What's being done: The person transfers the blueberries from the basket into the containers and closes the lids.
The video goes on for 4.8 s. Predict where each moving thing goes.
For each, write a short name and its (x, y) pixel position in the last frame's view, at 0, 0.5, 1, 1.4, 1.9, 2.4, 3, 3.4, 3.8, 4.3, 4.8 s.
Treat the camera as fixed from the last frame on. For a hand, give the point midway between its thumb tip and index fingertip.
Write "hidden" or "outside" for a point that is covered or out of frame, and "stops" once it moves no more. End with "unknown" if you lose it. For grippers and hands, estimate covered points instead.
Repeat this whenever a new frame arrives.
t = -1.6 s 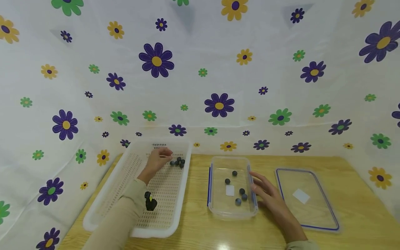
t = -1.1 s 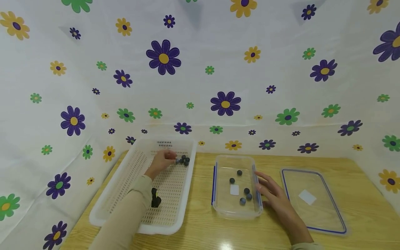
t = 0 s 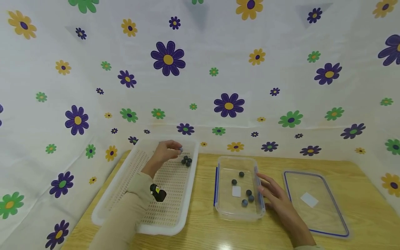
blueberry: (181, 149) (195, 143) (221, 153) (231, 161) (240, 174) (241, 178) (238, 188) stops
left hand: (183, 149) (196, 144) (220, 153) (232, 162) (240, 173) (241, 173) (241, 172) (210, 157) (192, 141) (185, 148) (184, 157)

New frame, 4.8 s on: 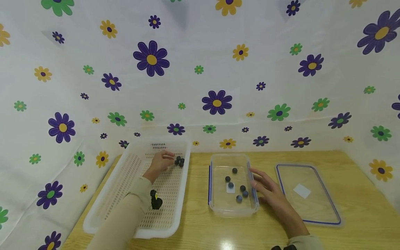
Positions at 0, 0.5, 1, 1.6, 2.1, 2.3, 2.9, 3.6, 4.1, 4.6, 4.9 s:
blueberry: (177, 162) (177, 162) (177, 160) (187, 150) (206, 157) (214, 159) (223, 168) (227, 174) (227, 179) (218, 192) (218, 192)
left hand: (176, 158) (178, 160) (177, 157) (188, 148) (208, 154) (216, 157) (226, 166) (232, 172) stops

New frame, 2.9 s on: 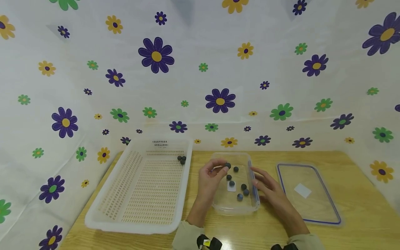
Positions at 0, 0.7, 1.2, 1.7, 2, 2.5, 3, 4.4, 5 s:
blueberry: (227, 165) (232, 172) (231, 176) (223, 188) stops
left hand: (228, 164) (234, 170) (234, 171) (235, 171) (237, 170) (208, 151) (185, 141) (181, 158) (179, 151)

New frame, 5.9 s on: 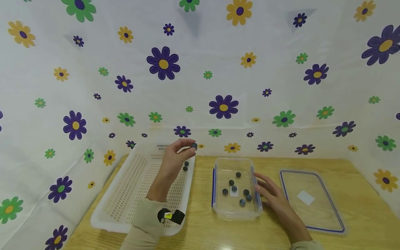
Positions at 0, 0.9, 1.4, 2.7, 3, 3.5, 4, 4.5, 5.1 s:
blueberry: (194, 146) (226, 168) (233, 178) (239, 198) stops
left hand: (196, 145) (227, 168) (233, 177) (225, 171) (203, 154) (186, 151) (185, 161) (187, 167) (185, 163)

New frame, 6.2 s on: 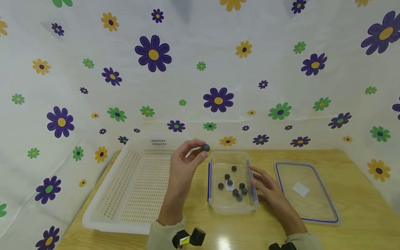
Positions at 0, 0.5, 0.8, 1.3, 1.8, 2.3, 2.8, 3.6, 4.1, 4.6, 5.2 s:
blueberry: (206, 148) (225, 156) (233, 161) (237, 171) (233, 182) stops
blueberry: (181, 159) (181, 159) (181, 159) (181, 159) (181, 159) (181, 159) (181, 159) (181, 159) (181, 159) (181, 160) (177, 149)
left hand: (207, 148) (226, 156) (234, 162) (239, 170) (237, 170) (237, 166) (201, 155) (179, 144) (182, 151) (184, 160) (180, 149)

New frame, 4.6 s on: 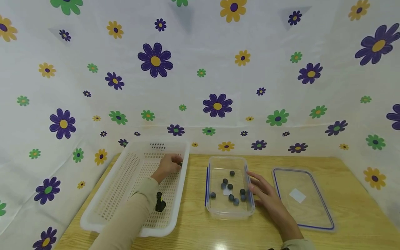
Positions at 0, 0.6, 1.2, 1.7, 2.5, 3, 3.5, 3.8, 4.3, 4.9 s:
blueberry: (180, 163) (176, 153) (186, 143) (201, 151) (223, 157) (236, 166) (236, 173) (234, 184) stops
left hand: (183, 163) (179, 152) (188, 143) (204, 150) (225, 157) (238, 164) (238, 172) (237, 174) (234, 173) (225, 171)

